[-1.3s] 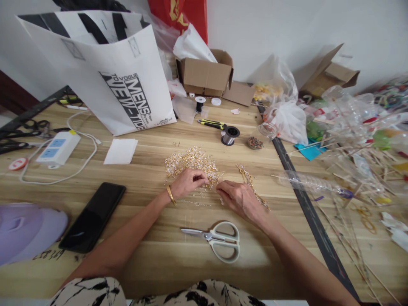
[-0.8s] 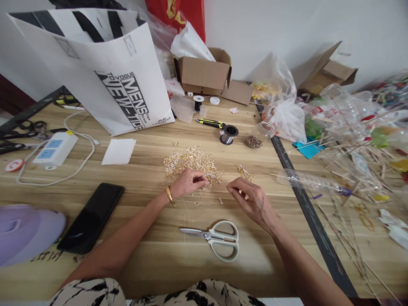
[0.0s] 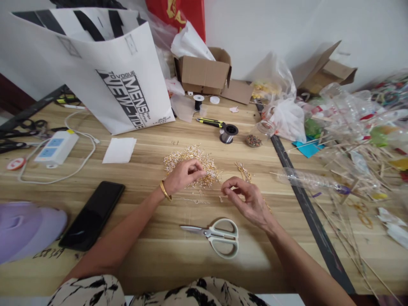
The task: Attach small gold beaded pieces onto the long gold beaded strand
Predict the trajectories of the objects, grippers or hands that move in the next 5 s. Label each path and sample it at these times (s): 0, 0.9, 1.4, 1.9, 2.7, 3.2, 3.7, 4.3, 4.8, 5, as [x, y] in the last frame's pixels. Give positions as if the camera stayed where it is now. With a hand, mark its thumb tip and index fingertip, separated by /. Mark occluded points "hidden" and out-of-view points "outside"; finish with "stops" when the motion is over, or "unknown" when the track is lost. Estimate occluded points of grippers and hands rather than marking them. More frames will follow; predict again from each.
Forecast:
thin clear beading thread: [214, 182] [214, 183] [215, 184] [215, 191] stops
left hand: [207, 174]/[203, 175] [215, 182]/[211, 190] [214, 186]/[210, 192] [209, 193]/[207, 197] [209, 200]/[208, 203] [210, 200]/[208, 202] [207, 191]/[208, 192] [210, 190]/[209, 192] [212, 191]/[211, 193] [213, 191]/[211, 191]
right hand: [227, 191]/[223, 192] [219, 192]/[213, 189] [221, 190]/[214, 188] [220, 193]/[217, 194] [222, 192]/[219, 193] [222, 192]/[220, 194] [220, 194]/[219, 196] stops

